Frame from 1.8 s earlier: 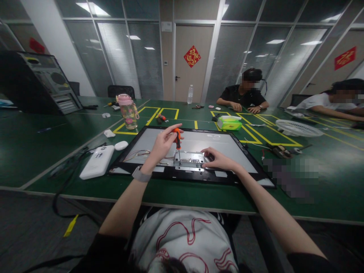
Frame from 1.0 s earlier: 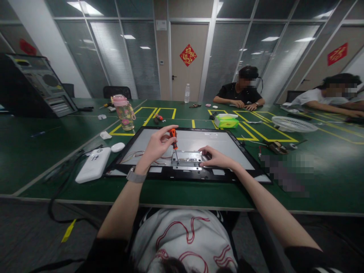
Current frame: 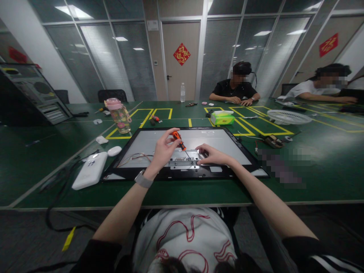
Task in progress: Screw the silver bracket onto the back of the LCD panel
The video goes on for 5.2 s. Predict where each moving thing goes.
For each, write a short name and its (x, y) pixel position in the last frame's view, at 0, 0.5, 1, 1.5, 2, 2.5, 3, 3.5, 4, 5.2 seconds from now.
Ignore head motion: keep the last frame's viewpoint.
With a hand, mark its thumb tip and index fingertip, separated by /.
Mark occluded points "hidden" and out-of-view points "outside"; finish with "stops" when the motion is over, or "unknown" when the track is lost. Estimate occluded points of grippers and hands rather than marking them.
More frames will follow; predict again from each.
orange and black screwdriver: (181, 144) (184, 145) (197, 141) (189, 143) (190, 143) (191, 143) (190, 143) (189, 143) (189, 143) (185, 139)
left hand: (181, 140)/(179, 130) (184, 142)/(183, 131) (205, 138)/(205, 137) (194, 134)/(194, 131) (191, 132)/(195, 127) (190, 132)/(197, 126) (189, 131)/(195, 125) (189, 132)/(193, 126) (190, 134)/(193, 126) (187, 133)/(182, 127)

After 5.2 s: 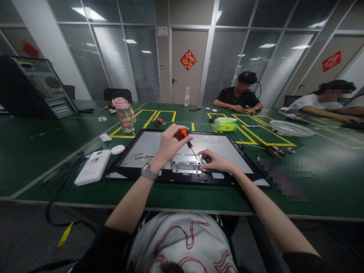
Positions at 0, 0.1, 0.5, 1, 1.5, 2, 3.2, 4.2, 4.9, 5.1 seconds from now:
orange and black screwdriver: (189, 143) (181, 136) (146, 151) hidden hidden hidden hidden (148, 157) stops
left hand: (192, 138)/(188, 131) (182, 132)/(175, 129) (146, 151)/(142, 152) (173, 169)/(177, 152) (175, 165)/(177, 153) (176, 161)/(179, 150) (174, 166)/(178, 152) (178, 166)/(182, 159) (183, 167)/(183, 160) (182, 167)/(184, 160)

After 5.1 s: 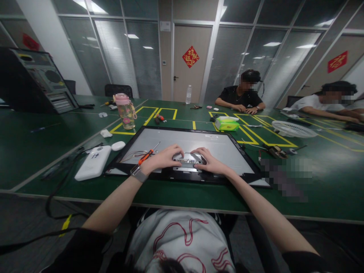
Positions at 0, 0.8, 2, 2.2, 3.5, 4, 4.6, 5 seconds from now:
orange and black screwdriver: (148, 155) (148, 155) (183, 152) (184, 150) (193, 143) (187, 146) (185, 143) (181, 145)
silver metal bracket: (188, 160) (188, 161) (180, 161) stops
left hand: (183, 165)/(184, 158) (181, 164)/(184, 158) (188, 146)/(184, 147) (188, 146)/(184, 148) (188, 147)/(186, 151) (205, 174)/(199, 175) (185, 154)/(178, 155) (173, 143)/(175, 145)
right hand: (195, 166)/(191, 154) (195, 167)/(190, 154) (188, 169)/(176, 167) (189, 166)/(177, 163) (195, 144)/(193, 138) (192, 142)/(190, 137) (188, 138)/(187, 135) (190, 138)/(184, 130)

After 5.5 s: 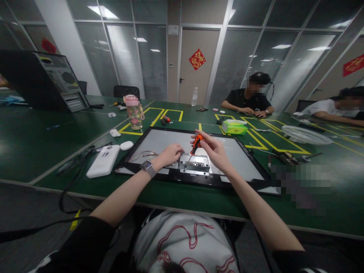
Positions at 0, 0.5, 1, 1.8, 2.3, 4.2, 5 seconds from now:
right hand: (200, 141)/(193, 132) (203, 141)/(198, 132) (203, 143)/(200, 132) (202, 142)/(200, 133) (201, 143)/(199, 138) (203, 143)/(199, 132) (202, 143)/(198, 138)

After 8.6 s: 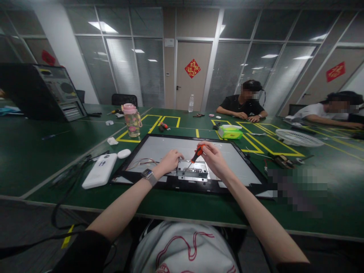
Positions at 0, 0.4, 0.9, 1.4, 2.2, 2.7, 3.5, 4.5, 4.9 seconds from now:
right hand: (203, 147)/(200, 145) (202, 147)/(200, 143) (203, 147)/(197, 141) (197, 151)/(193, 144) (200, 149)/(195, 141) (201, 149)/(196, 139) (202, 149)/(196, 141) (200, 148)/(195, 143) (199, 150)/(195, 148)

